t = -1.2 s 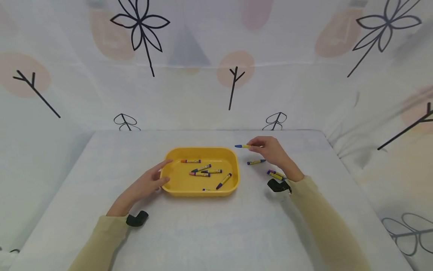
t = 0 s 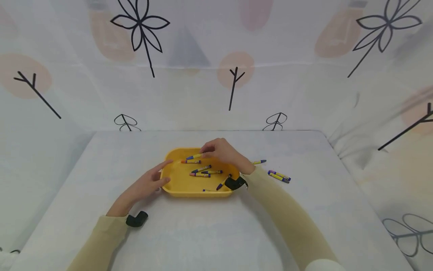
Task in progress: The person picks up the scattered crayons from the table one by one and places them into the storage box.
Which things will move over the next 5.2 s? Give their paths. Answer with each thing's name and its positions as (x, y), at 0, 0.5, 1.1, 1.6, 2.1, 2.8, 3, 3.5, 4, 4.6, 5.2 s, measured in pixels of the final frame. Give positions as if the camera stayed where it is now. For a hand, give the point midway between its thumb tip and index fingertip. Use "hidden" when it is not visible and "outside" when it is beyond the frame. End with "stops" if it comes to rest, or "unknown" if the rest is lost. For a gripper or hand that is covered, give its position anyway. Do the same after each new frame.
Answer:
blue crayon with yellow wrapper: (195, 157) (199, 163) (209, 164) stops
dark green crayon with yellow wrapper: (258, 162) (258, 162) (258, 162) (258, 162) (254, 161) (248, 143) (241, 141) (219, 142) (199, 147) (197, 169) (204, 182)
right hand: (206, 155) (206, 156) (228, 145) (260, 154) (256, 163) (261, 142) (257, 141) (231, 145) (211, 147) (208, 167) (208, 174)

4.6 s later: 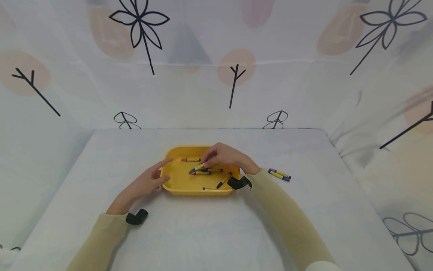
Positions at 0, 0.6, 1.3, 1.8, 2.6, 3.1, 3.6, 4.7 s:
dark green crayon with yellow wrapper: (198, 168) (204, 180) (210, 181) stops
purple crayon with yellow wrapper: (280, 173) (280, 173) (280, 173) (280, 173) (280, 174) (280, 174) (279, 170) (230, 148)
right hand: (209, 165) (208, 172) (226, 156) (276, 158) (291, 179) (291, 179) (290, 171) (240, 151)

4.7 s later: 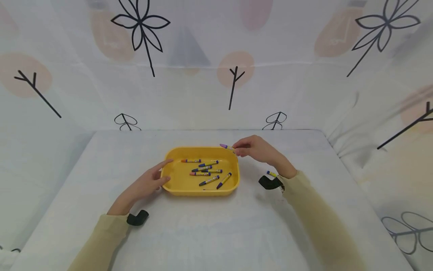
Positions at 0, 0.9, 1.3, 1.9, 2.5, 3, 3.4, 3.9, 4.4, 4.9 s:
purple crayon with yellow wrapper: (229, 148) (202, 160) (201, 170) (203, 180) stops
right hand: (240, 151) (210, 161) (210, 170) (211, 173) (212, 169) (244, 158) (279, 165) (282, 175) (278, 172) (276, 164)

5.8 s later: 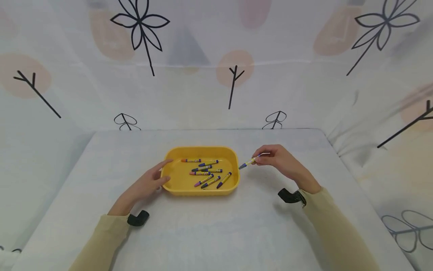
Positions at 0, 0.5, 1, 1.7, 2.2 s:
gray crayon with yellow wrapper: (249, 163) (222, 148) (196, 150) (190, 166) (192, 175)
right hand: (261, 159) (236, 149) (207, 149) (200, 164) (200, 173)

